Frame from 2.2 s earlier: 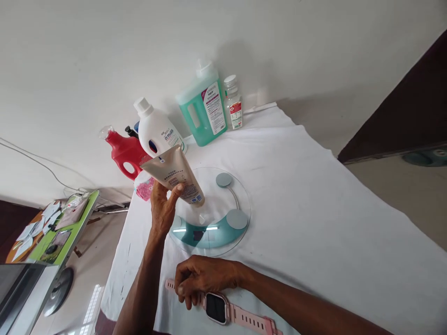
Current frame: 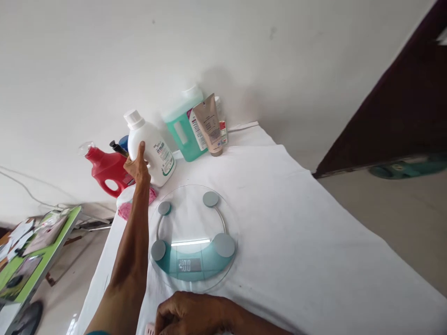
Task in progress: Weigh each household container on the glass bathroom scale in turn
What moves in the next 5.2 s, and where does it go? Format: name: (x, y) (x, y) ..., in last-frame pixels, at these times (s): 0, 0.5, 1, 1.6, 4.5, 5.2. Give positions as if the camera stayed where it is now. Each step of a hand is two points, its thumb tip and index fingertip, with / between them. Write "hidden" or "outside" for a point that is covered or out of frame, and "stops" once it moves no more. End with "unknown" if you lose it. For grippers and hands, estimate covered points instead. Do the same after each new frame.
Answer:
white detergent jug: (152, 152) (140, 159) (156, 207) (166, 200) (217, 131) (218, 128)
pink wet wipes pack: (130, 204) (130, 204) (130, 204) (130, 204) (130, 204) (136, 198)
left hand: (141, 142)/(141, 156) (104, 157)/(112, 180) (116, 220)/(116, 239) (100, 243)/(119, 253) (186, 130)/(191, 144) (142, 205)/(121, 196)

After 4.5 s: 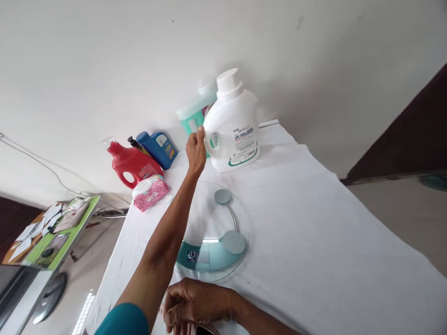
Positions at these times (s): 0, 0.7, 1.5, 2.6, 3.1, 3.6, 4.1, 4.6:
pink wet wipes pack: (150, 192) (151, 190) (147, 202) (198, 217) (198, 217) (202, 214) (251, 179) (270, 169)
left hand: (201, 127)/(205, 140) (155, 197)/(137, 188) (147, 206)/(137, 207) (141, 221)/(150, 224) (144, 216)/(149, 211) (203, 221)/(190, 205) (251, 184)/(230, 166) (273, 178)/(254, 154)
right hand: outside/(169, 319) (162, 326)/(168, 320) (162, 327)/(167, 319) (161, 325)/(168, 320) (162, 324)/(167, 320) (164, 329)/(168, 320) stops

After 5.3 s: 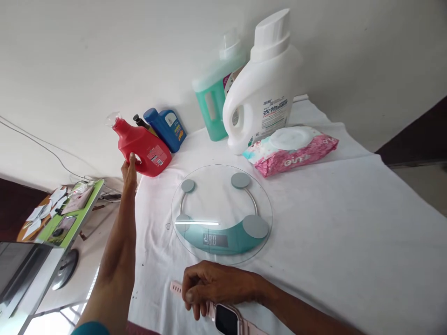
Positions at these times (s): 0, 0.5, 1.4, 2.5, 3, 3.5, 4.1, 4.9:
red detergent jug: (138, 155) (135, 160) (187, 175) (194, 177) (194, 177) (188, 178) (232, 147) (308, 136)
right hand: (186, 305)/(189, 301) (186, 304)/(187, 300) (185, 309)/(186, 300) (183, 306)/(188, 302) (184, 307)/(187, 300) (191, 313)/(187, 303) (187, 315)/(183, 300) (180, 287)/(178, 296)

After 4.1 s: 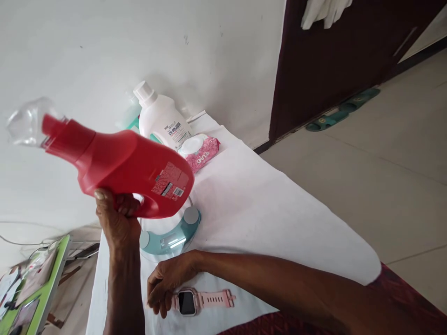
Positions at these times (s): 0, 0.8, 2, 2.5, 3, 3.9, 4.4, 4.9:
red detergent jug: (133, 172) (189, 147) hidden (188, 150) stops
blue plastic bottle: (113, 164) (113, 164) (113, 164) (113, 164) (113, 168) (134, 207) (138, 206) (138, 206)
left hand: (101, 187)/(120, 208) (174, 148)/(175, 169) unknown
right hand: (147, 314)/(151, 308) (151, 301)/(148, 309) (151, 322)/(151, 317) (146, 315)/(151, 313) (153, 318)/(153, 314) (142, 312)/(147, 312) (143, 308)/(149, 310) (141, 307)/(150, 309)

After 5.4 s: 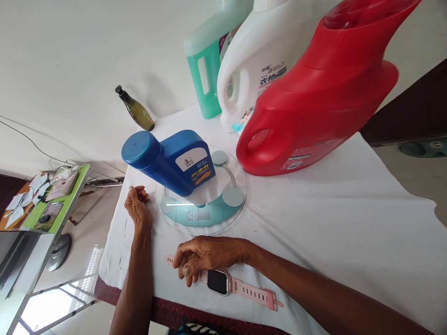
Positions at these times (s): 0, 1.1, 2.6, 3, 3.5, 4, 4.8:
blue plastic bottle: (175, 163) (189, 109) (200, 97) stops
dark olive pump bottle: (137, 111) (137, 111) (133, 119) (172, 152) (188, 159) stops
left hand: (131, 185)/(144, 189) (190, 101)/(180, 99) (141, 111)/(129, 108) (181, 149)/(172, 133) (205, 163)/(192, 140) (135, 182)/(145, 184) (147, 181)/(150, 183)
right hand: (179, 278)/(177, 271) (185, 291)/(177, 271) (187, 283)/(178, 270) (183, 279)/(175, 271) (181, 277)/(175, 271) (180, 274)/(177, 269) (177, 273)/(175, 270)

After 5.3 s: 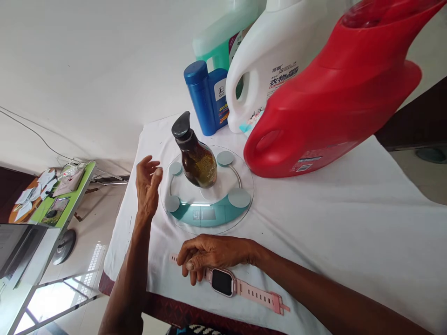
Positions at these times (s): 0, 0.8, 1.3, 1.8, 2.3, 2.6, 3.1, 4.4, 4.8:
red detergent jug: (334, 107) (334, 107) (334, 107) (334, 107) (323, 113) (327, 113) (263, 84) (177, 155) (177, 155)
dark olive pump bottle: (197, 158) (156, 137) (149, 109) (149, 105) (164, 91) stops
left hand: (160, 169)/(154, 158) (172, 140)/(160, 139) (158, 113)/(147, 113) (159, 107)/(144, 108) (321, 109)/(280, 113) (336, 106)/(286, 136) (266, 77)/(206, 145) (133, 177)/(148, 190) (145, 180)/(152, 197)

